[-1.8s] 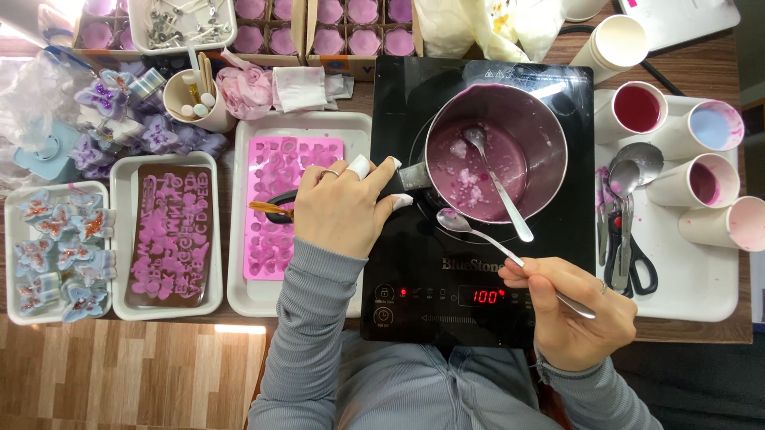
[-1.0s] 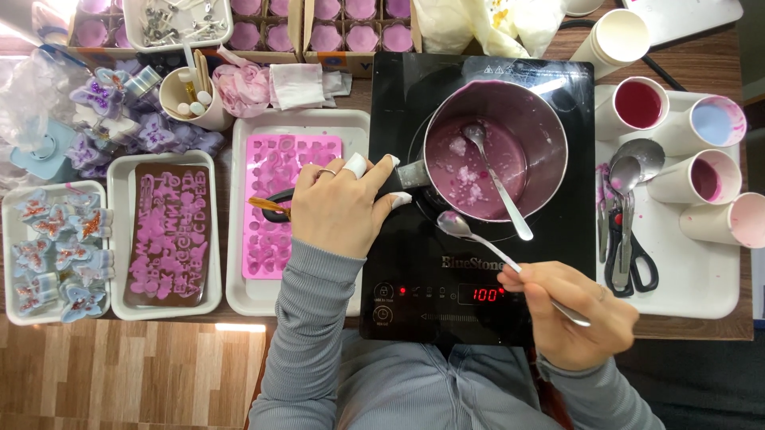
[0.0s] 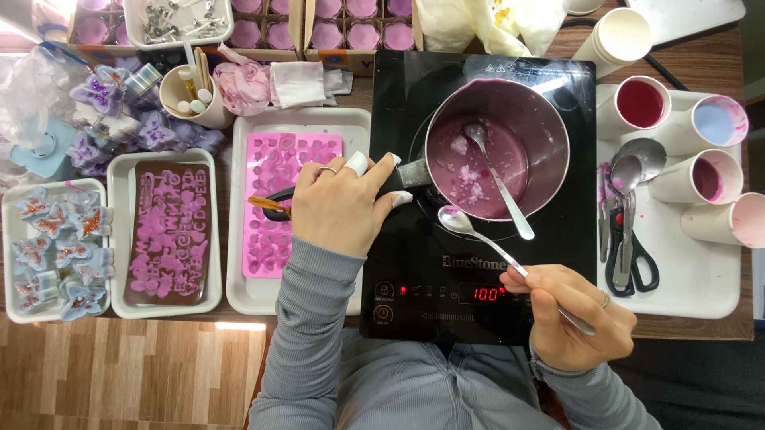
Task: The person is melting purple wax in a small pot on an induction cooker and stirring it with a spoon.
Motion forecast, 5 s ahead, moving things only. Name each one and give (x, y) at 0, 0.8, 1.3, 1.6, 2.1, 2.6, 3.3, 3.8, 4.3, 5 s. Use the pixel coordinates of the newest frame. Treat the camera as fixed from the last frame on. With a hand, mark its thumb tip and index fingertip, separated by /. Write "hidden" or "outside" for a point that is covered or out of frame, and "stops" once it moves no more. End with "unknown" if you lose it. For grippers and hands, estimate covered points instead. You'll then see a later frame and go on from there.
small metal spoon: (512, 262) (518, 235) (535, 243) (523, 240) (567, 181) (559, 185) (538, 189) (559, 172) (552, 173) (494, 179)
left hand: (407, 197)/(388, 157) (406, 198)/(388, 158) (401, 204)/(385, 163) (400, 204)/(384, 164) (400, 205)/(383, 164) (401, 205)/(386, 165) (402, 205)/(387, 164) (402, 205)/(385, 162) (419, 210)/(418, 171) (486, 201)/(491, 179)
right hand: (540, 282)/(539, 269) (563, 247)/(562, 241) (589, 249)/(581, 239) (572, 252)/(566, 241) (603, 182)/(591, 175) (590, 186)/(591, 182) (566, 225)/(551, 204) (597, 174)/(598, 167) (574, 175)/(578, 169) (493, 200)/(503, 187)

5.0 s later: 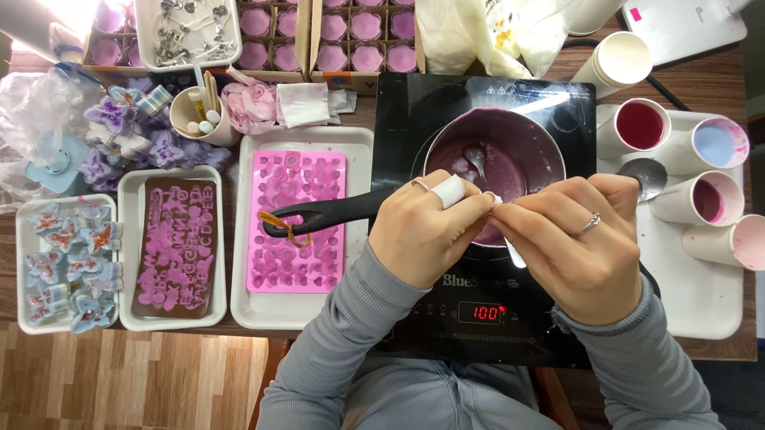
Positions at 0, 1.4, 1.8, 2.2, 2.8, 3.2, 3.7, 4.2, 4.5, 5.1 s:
small metal spoon: (493, 198) (421, 175) (425, 177) (425, 178) (422, 178) (429, 183) (458, 203) (478, 211) (487, 214) (529, 212)
long metal spoon: (485, 183) (548, 210) (531, 216) (519, 231) (525, 226) (493, 211) stops
left hand: (485, 219)/(490, 198) (416, 173)/(410, 168) (418, 173)/(413, 172) (415, 176)/(410, 173) (413, 179)/(407, 174) (420, 193)/(412, 179) (445, 223)/(445, 209) (477, 238)/(488, 219) (481, 240)/(494, 221) (497, 267)/(485, 252)
right hand: (491, 219)/(501, 207) (594, 226)/(605, 225) (570, 233)/(584, 229) (558, 243)/(570, 237) (560, 240)/(577, 234) (513, 258)/(517, 247) (504, 286)/(511, 263) (505, 247)/(520, 225) (515, 245)/(529, 229) (568, 223)/(586, 214)

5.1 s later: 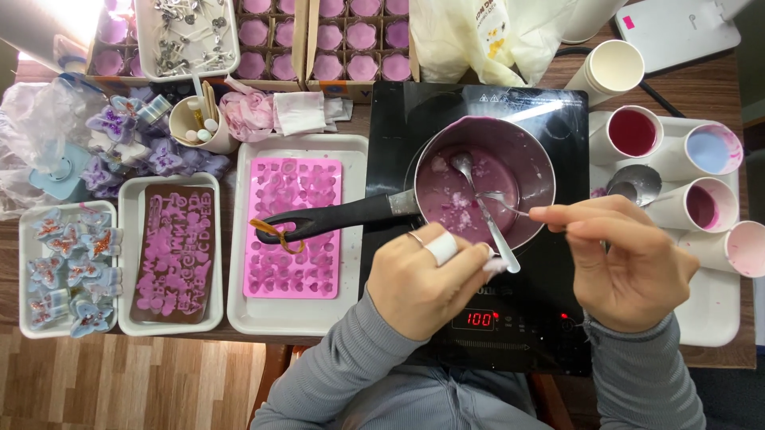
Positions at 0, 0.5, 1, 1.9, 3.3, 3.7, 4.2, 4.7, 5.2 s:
small metal spoon: (526, 214) (553, 232) (533, 225) (524, 211) (515, 199) (507, 196) (506, 188) (501, 207) (494, 205)
long metal spoon: (484, 213) (480, 214) (475, 211) (466, 210) stops
left hand: (495, 268)/(483, 253) (509, 301)/(518, 273) (494, 289)/(501, 274) (501, 287)/(499, 274) (504, 288)/(499, 272) (506, 288)/(497, 275) (503, 289)/(491, 278) (486, 261)/(478, 241) (485, 250)/(487, 221)
right hand: (565, 224)/(582, 215) (625, 227)/(658, 214) (593, 222)/(619, 208) (585, 202)/(615, 193) (568, 189)/(594, 180) (554, 187)/(576, 183) (547, 180)/(566, 173) (523, 239)/(546, 234) (523, 234)/(540, 231)

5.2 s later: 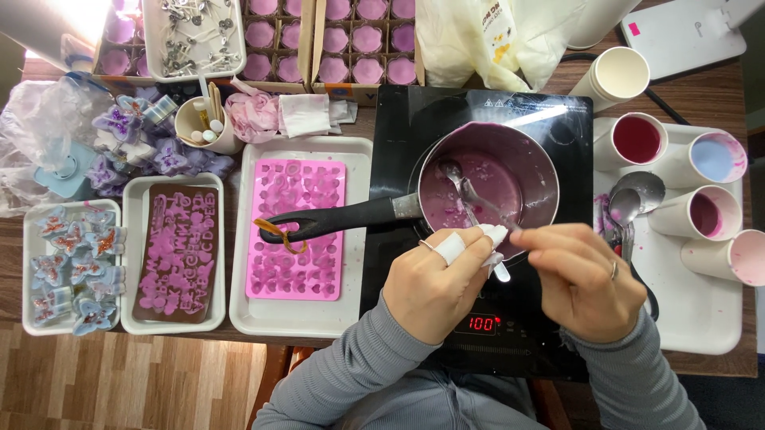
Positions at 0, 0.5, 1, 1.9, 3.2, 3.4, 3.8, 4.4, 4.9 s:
small metal spoon: (502, 216) (517, 201) (510, 206) (500, 209) (550, 209) (546, 208) (514, 209) (510, 186) (491, 187)
left hand: (491, 261)/(494, 232) (457, 249)/(453, 221) (456, 248)/(452, 222) (455, 245)/(450, 218) (454, 244)/(451, 214) (460, 244)/(457, 215) (490, 257)/(503, 224) (510, 263)/(517, 219) (496, 275)/(496, 222)
right hand: (530, 245)/(548, 244) (541, 213)/(538, 207) (535, 226)/(522, 210) (523, 226)/(515, 208) (585, 220)/(601, 197) (576, 222)/(592, 196) (534, 238)/(561, 222) (537, 239)/(568, 228) (515, 227)/(532, 216)

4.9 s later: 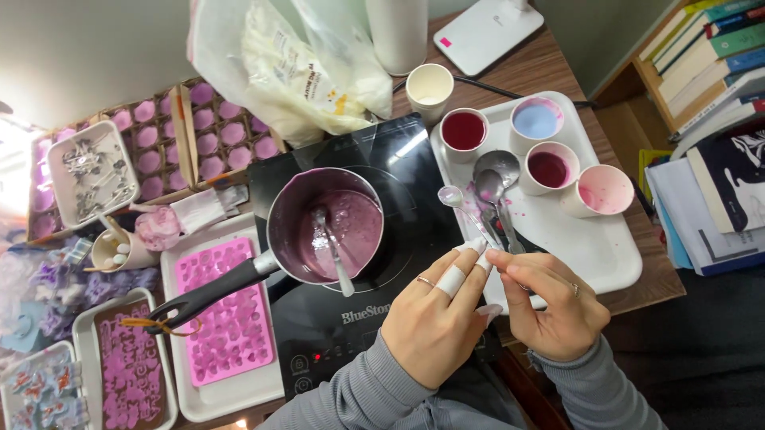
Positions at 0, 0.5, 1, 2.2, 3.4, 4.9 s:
small metal spoon: (478, 227) (466, 222) (458, 217) (459, 214) hidden hidden
long metal spoon: (333, 252) (333, 252) (333, 252) (333, 252) (333, 252) (490, 264)
left hand: (487, 312)/(484, 262) (473, 317)/(468, 257) (459, 303)/(459, 260) (468, 293)/(460, 254) (419, 276)/(417, 231) (378, 255)/(376, 224)
right hand: (503, 265)/(519, 257) (482, 256)/(484, 248) (477, 255)/(471, 239) (473, 261)/(468, 236) (500, 320)/(484, 274) (526, 278)/(515, 261)

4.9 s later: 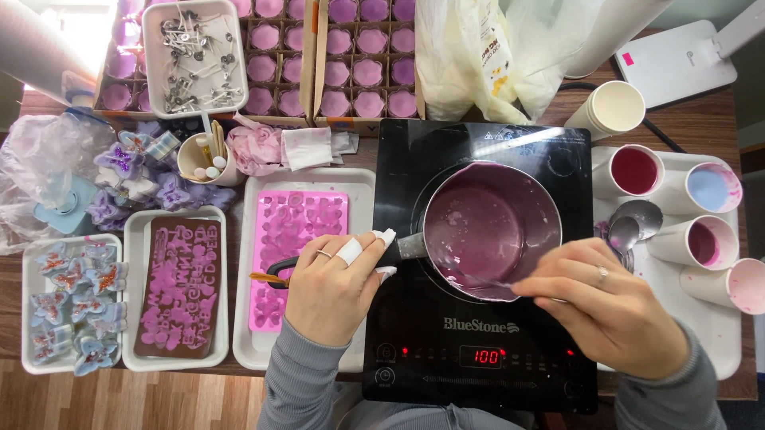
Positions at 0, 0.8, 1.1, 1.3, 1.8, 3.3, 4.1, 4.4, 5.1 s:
long metal spoon: (502, 285) (536, 287) (518, 229) (488, 274) (511, 243) (506, 279) (518, 254) (513, 295) (500, 242)
right hand: (538, 299)/(527, 282) (571, 295)/(570, 284) (539, 261)/(533, 242) (528, 297)/(524, 279) (530, 262)/(523, 243) (546, 298)/(546, 286) (559, 270)/(560, 265) (549, 309)/(547, 299) (530, 257)/(525, 243)

